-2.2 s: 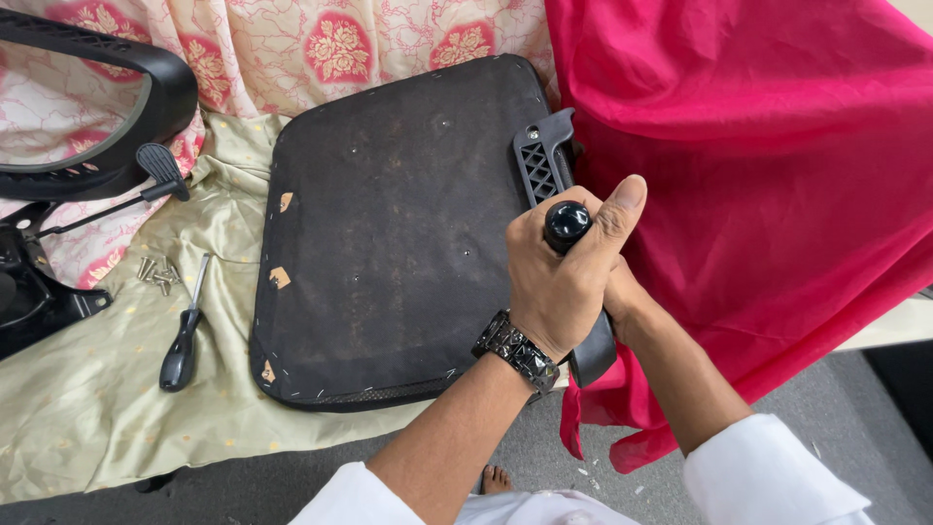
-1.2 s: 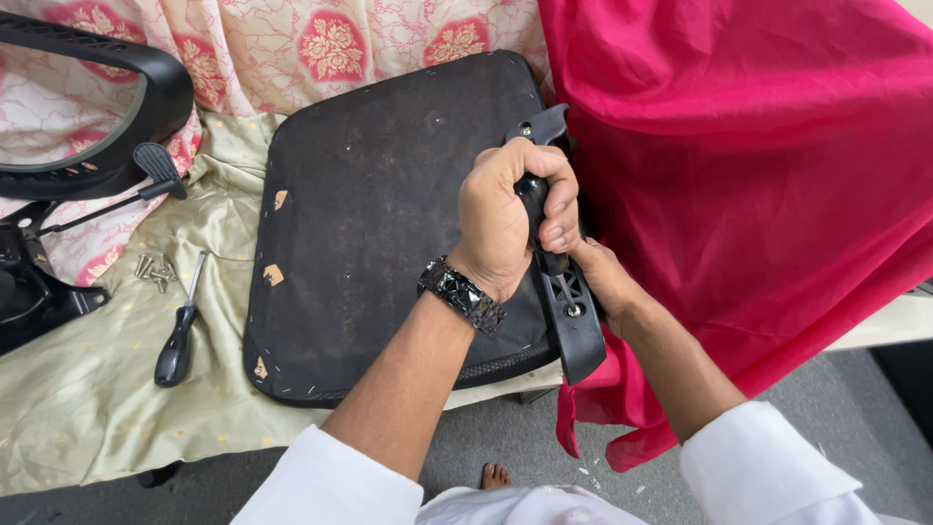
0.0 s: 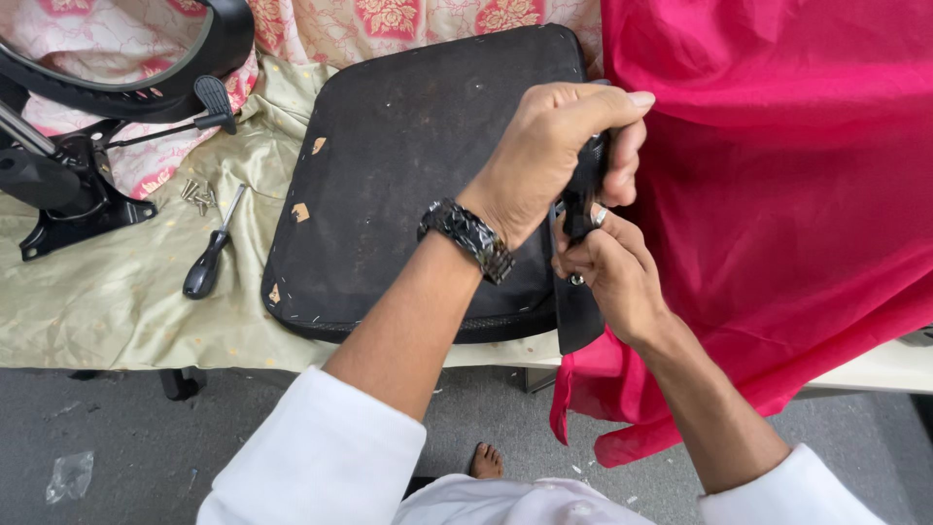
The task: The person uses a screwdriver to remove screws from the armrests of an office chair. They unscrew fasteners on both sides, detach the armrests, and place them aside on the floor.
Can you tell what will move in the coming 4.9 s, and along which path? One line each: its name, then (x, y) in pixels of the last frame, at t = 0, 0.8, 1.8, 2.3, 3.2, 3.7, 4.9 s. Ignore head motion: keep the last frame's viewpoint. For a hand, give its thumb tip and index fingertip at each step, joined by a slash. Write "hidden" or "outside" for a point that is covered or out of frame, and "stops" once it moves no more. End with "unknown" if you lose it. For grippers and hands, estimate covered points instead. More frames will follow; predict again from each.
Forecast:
black-handled screwdriver: (579, 211) (599, 173) (607, 208) hidden hidden hidden (606, 174)
left hand: (635, 95)/(612, 161) (612, 124)/(598, 184) (682, 99)/(715, 107) (543, 103)/(577, 116) (643, 100)/(680, 109) (606, 89)/(635, 62) (632, 110)/(653, 53)
right hand: (576, 250)/(563, 244) (555, 229)/(557, 223) (551, 217)/(549, 230) (563, 221)/(561, 220) (561, 220)/(560, 215) (586, 212)/(589, 193) (585, 213)/(595, 156)

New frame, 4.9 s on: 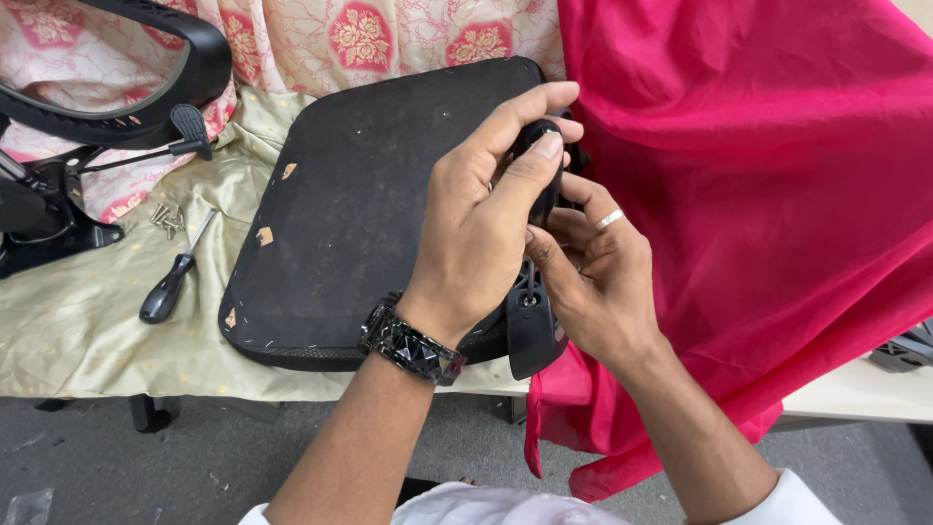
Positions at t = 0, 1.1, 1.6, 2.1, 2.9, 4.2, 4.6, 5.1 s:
black-handled screwdriver: (539, 197) (557, 171) (559, 198) (547, 214) (536, 241) stops
left hand: (548, 138)/(569, 87) (587, 166)/(564, 102) (533, 225)/(552, 187) (544, 300)/(530, 293) (536, 308)/(525, 298) stops
right hand: (526, 233)/(537, 181) (548, 225)/(605, 113) (553, 153)/(589, 122) (570, 159)/(568, 116) (528, 188)/(534, 152) (549, 173)/(534, 147) (536, 184)/(533, 147) (553, 182)/(543, 150)

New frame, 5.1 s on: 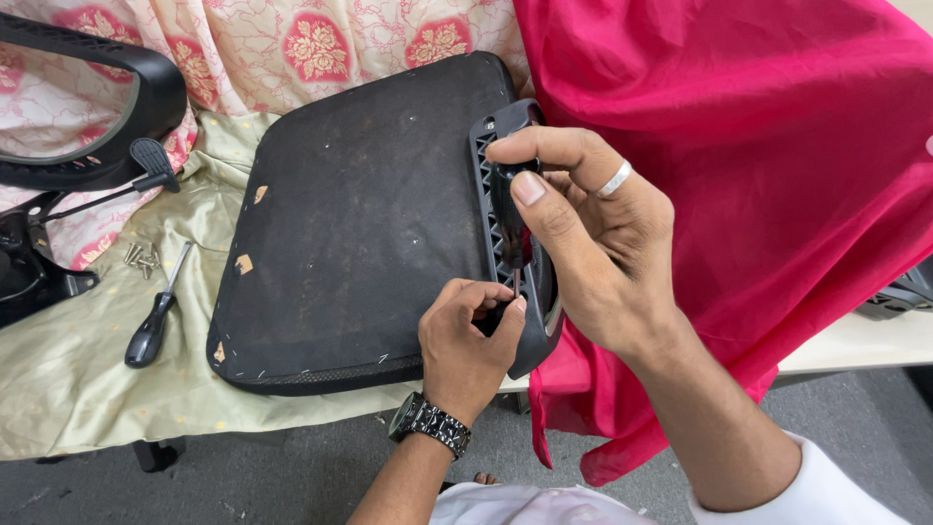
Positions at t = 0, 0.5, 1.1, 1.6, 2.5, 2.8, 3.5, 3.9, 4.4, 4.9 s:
black-handled screwdriver: (515, 233) (515, 234) (511, 228) (513, 228) (493, 226) (510, 216) (466, 242) (473, 227) (503, 220) (512, 217)
right hand: (516, 182)/(502, 151) (494, 187)/(505, 138) (509, 161)/(499, 119) (518, 167)/(512, 130) (489, 166)/(502, 135) (532, 149)/(530, 117) (455, 187)/(456, 151) (476, 173)/(469, 136) (533, 161)/(527, 128) (548, 137)/(544, 115)

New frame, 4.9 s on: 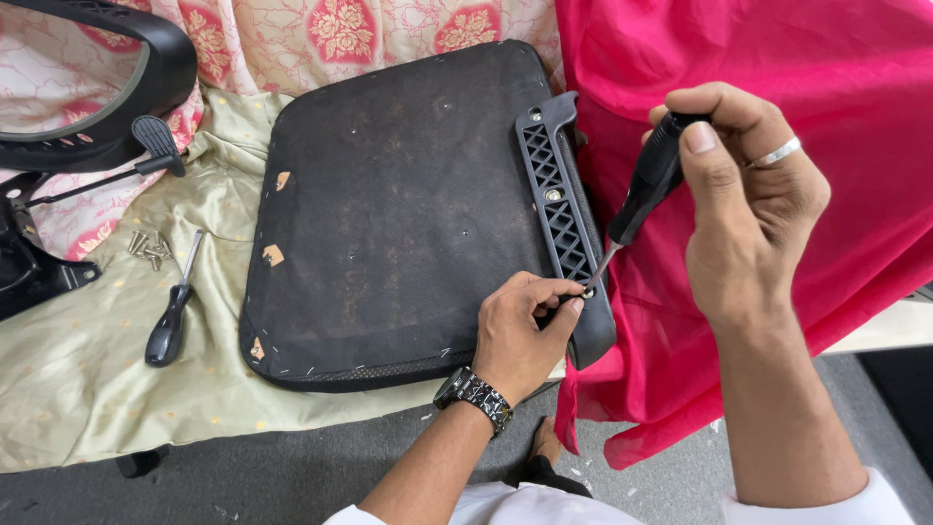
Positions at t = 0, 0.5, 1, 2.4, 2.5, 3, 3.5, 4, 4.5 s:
black-handled screwdriver: (634, 209) (643, 212) (626, 213) (612, 219) (620, 218) (696, 214) (677, 230) (667, 239) (661, 241)
left hand: (579, 302)/(579, 289) (579, 298)/(576, 291) (582, 294)/(574, 292) (581, 292)/(572, 289) (581, 293)/(572, 289) (584, 286)/(576, 288) (592, 284)/(580, 284) stops
right hand: (694, 125)/(685, 101) (668, 138)/(693, 109) (660, 150)/(680, 106) (593, 198)/(634, 139) (609, 175)/(643, 127) (757, 124)/(787, 86) (716, 152)/(742, 107) (701, 156)/(722, 113) (691, 159)/(709, 118)

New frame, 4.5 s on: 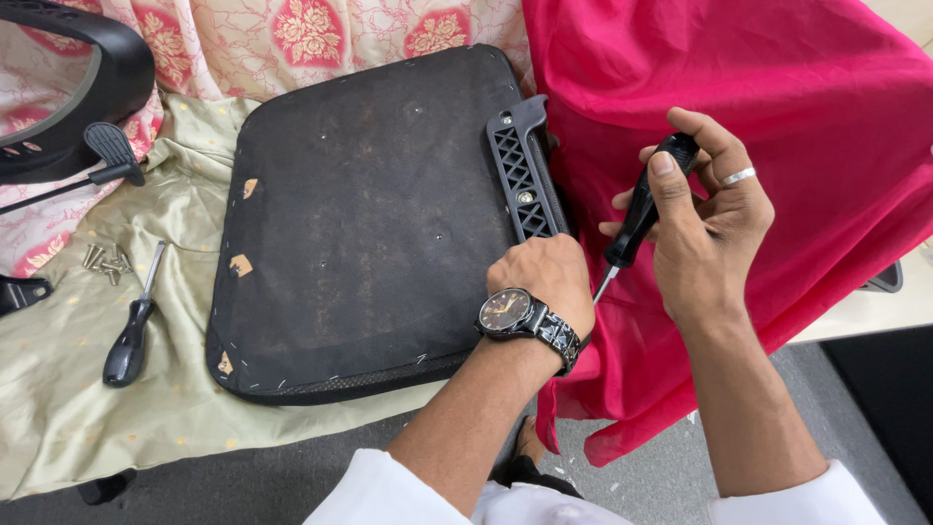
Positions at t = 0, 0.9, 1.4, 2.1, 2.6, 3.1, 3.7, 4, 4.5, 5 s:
black-handled screwdriver: (630, 236) (649, 236) (635, 247) (577, 273) (566, 277) (577, 277) (589, 275) (569, 267) (539, 219) (545, 219)
left hand: (566, 279)/(564, 284) (565, 288)/(561, 294) (557, 272)/(527, 279) (509, 229)/(509, 261) (499, 229)/(502, 258) (494, 241)/(490, 266) (501, 236)/(501, 265) (470, 229)/(477, 252) (230, 239)/(240, 249) (160, 296)/(156, 289)
right hand: (656, 157)/(671, 117) (678, 158)/(694, 118) (667, 161)/(667, 130) (521, 238)/(517, 234) (510, 244)/(509, 243) (516, 240)/(507, 238) (521, 255)/(516, 231) (514, 243)/(527, 200) (519, 227)/(540, 195) (519, 222)/(541, 193)

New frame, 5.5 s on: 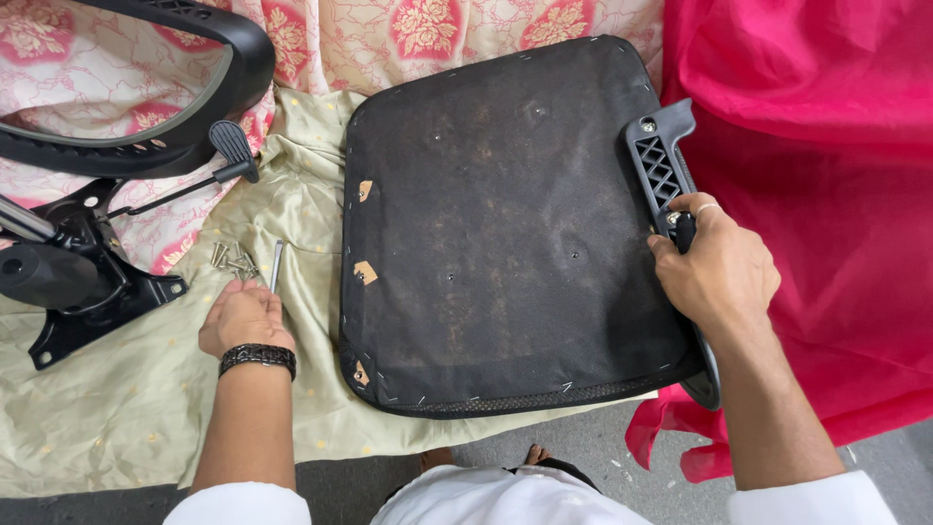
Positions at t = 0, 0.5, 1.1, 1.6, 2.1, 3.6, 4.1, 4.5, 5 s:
black-handled screwdriver: (685, 241) (697, 296) (684, 283) (638, 270) (559, 236) (705, 139) (729, 146) (728, 150) (731, 158)
left hand: (258, 294)/(236, 282) (473, 238)/(471, 226) (688, 290)/(653, 264) (659, 256)/(650, 265) (572, 221)/(572, 219) (744, 167)/(699, 158) (742, 168)/(716, 142) (736, 175)/(716, 143) (748, 176)/(715, 157)
right hand: (654, 241)/(680, 206) (655, 249)/(680, 206) (685, 223)/(678, 184) (669, 218)/(649, 184) (646, 263)/(690, 181) (774, 150)/(770, 107) (724, 120)/(782, 75) (729, 109)/(781, 70) (760, 101)/(791, 47)

